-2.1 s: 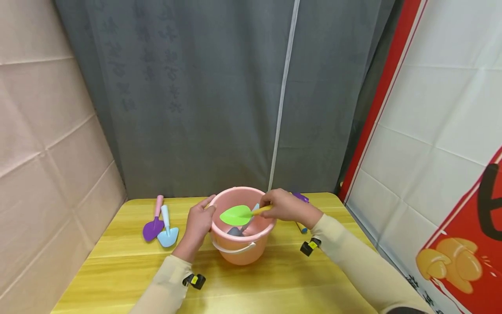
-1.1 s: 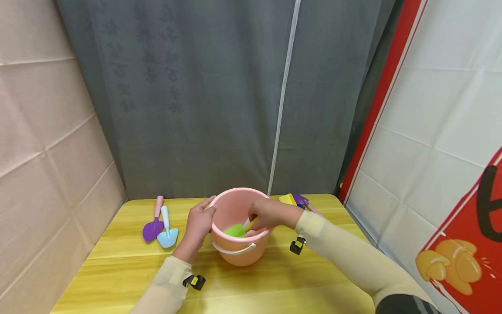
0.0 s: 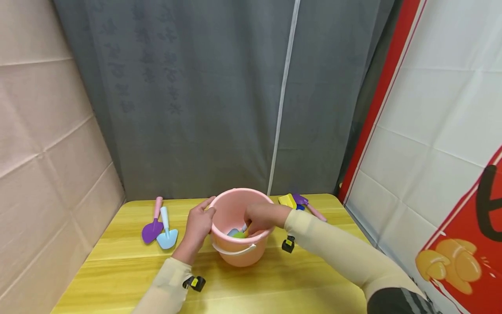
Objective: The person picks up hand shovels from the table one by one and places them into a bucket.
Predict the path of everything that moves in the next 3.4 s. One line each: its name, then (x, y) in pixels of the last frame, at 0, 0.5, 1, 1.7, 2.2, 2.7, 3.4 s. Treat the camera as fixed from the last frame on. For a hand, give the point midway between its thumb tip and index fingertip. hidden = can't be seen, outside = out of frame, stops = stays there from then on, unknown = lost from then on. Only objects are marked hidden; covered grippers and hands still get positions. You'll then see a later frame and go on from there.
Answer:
right hand: (249, 234) (252, 233) (253, 231) (253, 227) (250, 221) (251, 219) (268, 202)

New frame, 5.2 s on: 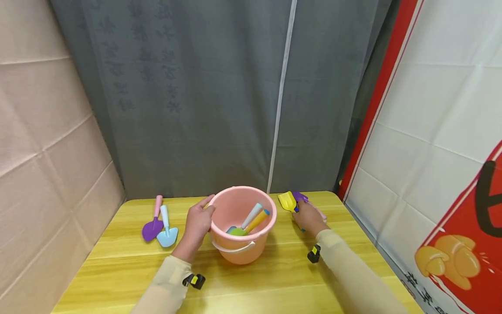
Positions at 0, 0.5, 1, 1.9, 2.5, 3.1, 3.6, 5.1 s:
yellow shovel: (293, 210) (293, 211) (292, 211) (293, 211) (293, 210) (294, 209) (293, 208) (289, 200)

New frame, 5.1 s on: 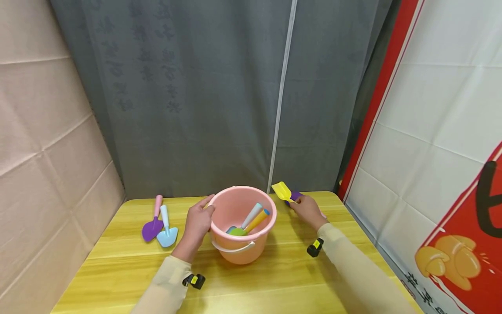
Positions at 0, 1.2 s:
yellow shovel: (289, 200) (285, 189)
right hand: (294, 208) (288, 196)

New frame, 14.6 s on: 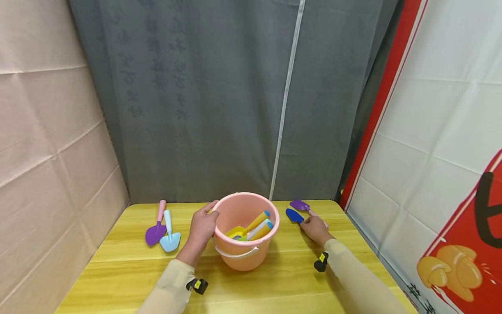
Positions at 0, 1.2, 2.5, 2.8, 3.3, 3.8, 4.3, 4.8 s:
dark blue shovel with wooden handle: (303, 222) (299, 209) (286, 195) (284, 193) (277, 193) (271, 197) (268, 199) (263, 202)
right hand: (303, 229) (301, 217) (288, 201) (286, 199) (279, 199) (275, 202) (271, 205) (268, 207)

